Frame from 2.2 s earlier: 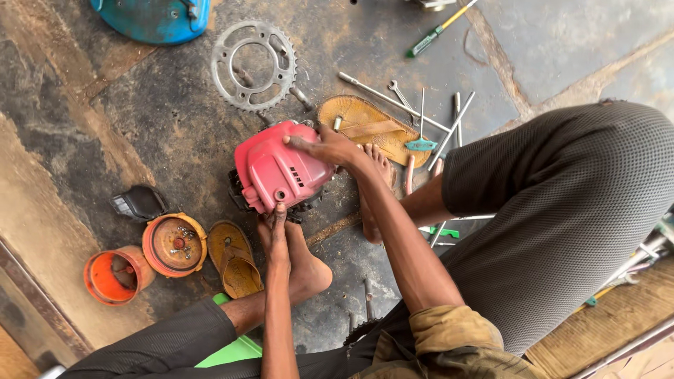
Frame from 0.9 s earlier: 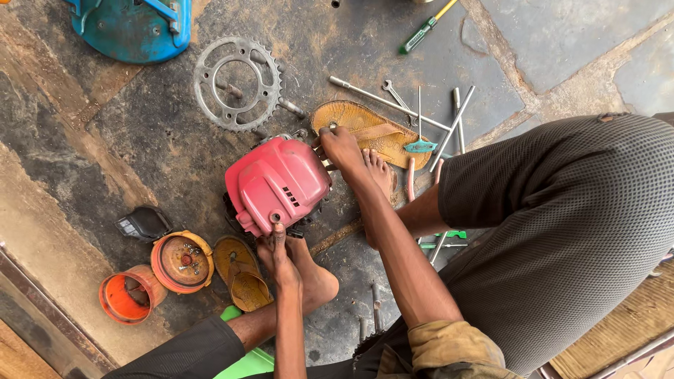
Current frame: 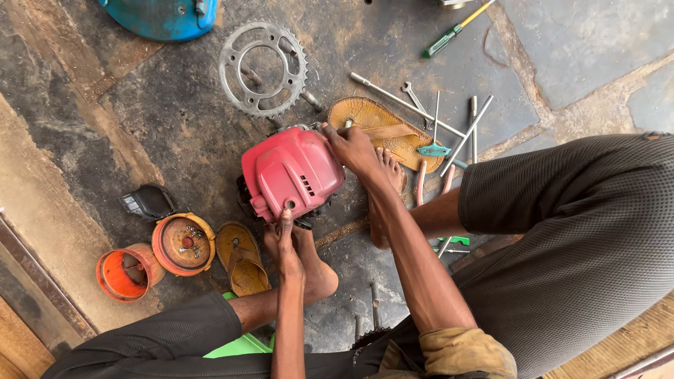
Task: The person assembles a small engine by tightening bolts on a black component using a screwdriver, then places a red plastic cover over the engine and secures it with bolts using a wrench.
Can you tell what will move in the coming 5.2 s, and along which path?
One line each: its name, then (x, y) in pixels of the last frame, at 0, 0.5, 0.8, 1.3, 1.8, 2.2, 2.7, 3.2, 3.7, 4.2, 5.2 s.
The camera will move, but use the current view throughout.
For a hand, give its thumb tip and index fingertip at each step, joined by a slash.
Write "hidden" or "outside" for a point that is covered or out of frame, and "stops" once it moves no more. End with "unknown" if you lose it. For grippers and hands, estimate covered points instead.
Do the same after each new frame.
red plastic engine cover: (292, 173) (295, 169) (297, 169) (296, 167) (299, 167) (297, 168) (300, 165) (293, 169) (279, 171) (270, 177) (269, 178)
left hand: (287, 210)/(283, 199) (292, 212)/(286, 199) (294, 210)/(287, 195) (293, 212)/(291, 199) (276, 210)/(291, 200) (275, 211)/(283, 195) (278, 208)/(291, 201) (284, 206)/(282, 200) (269, 207)/(265, 201) (264, 209)/(264, 202) (265, 199)/(264, 202)
right hand: (326, 126)/(332, 152) (322, 124)/(336, 144) (313, 137)/(339, 139) (316, 134)/(345, 140) (317, 133)/(345, 142) (316, 134)/(337, 143) (319, 131)/(339, 142) (317, 133)/(334, 141) (300, 132)/(316, 128) (243, 144)/(241, 128) (220, 146)/(194, 114)

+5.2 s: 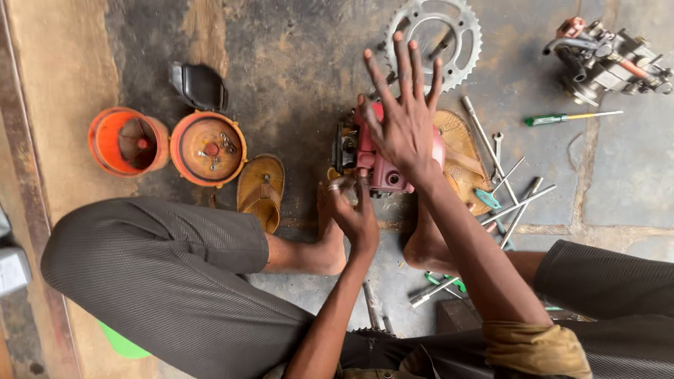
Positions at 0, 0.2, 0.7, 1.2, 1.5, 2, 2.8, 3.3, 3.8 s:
red plastic engine cover: (385, 158) (390, 162) (381, 156) (392, 166) (344, 172) (342, 183) (308, 169) (301, 160) (301, 158)
small engine with yellow tank: (365, 155) (365, 155) (349, 165) (348, 157) (322, 157) (328, 175) (337, 159) (332, 154) (334, 153)
teal T-handle wrench: (488, 197) (488, 197) (488, 197) (488, 197) (488, 197) (501, 195) (479, 178) (471, 159) (367, 125)
left hand: (362, 175)/(351, 176) (370, 165)/(354, 162) (426, 190)/(441, 141) (418, 208)/(440, 167) (466, 217)/(469, 193) (464, 222)/(474, 189) (315, 219)/(325, 148) (330, 156)/(302, 126) (329, 150)/(297, 129)
right hand: (359, 100)/(364, 54) (365, 112)/(348, 71) (617, 115)/(603, 87) (542, 205)/(541, 195) (541, 224)/(544, 210) (510, 209)/(524, 195) (492, 183)/(484, 164) (470, 168)/(469, 158) (365, 135)/(363, 123)

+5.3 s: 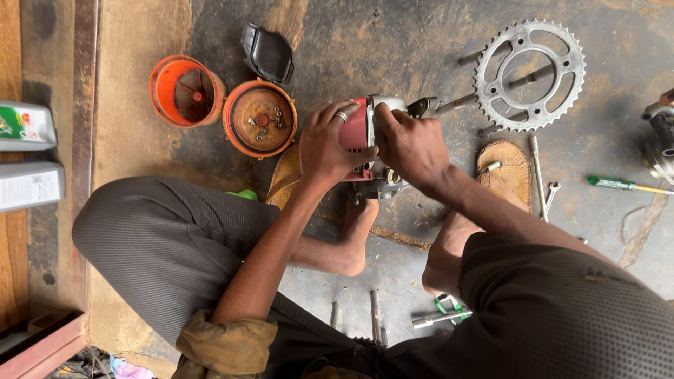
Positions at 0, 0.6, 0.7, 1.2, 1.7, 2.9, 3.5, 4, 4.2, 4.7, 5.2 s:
teal T-handle wrench: (388, 131) hidden hidden hidden (394, 116) (389, 124) (387, 120) (386, 118) (382, 124) (387, 117) (401, 128)
left hand: (374, 153)/(355, 105) (372, 154)/(354, 108) (369, 153)/(352, 108) (367, 155)/(353, 107) (369, 153)/(353, 108) (353, 179)/(362, 108) (349, 177)/(364, 120) (351, 174)/(359, 121) (353, 174)/(361, 119) (347, 175)/(368, 118) (349, 177)/(368, 118)
right hand: (380, 130)/(385, 119) (387, 144)/(385, 128) (409, 150)/(385, 121) (400, 134)/(358, 145) (372, 133)/(378, 123) (374, 118)/(397, 140) (383, 151)/(363, 107) (399, 125)/(368, 118) (366, 124)/(376, 132) (396, 151)/(380, 145) (401, 144)/(395, 123)

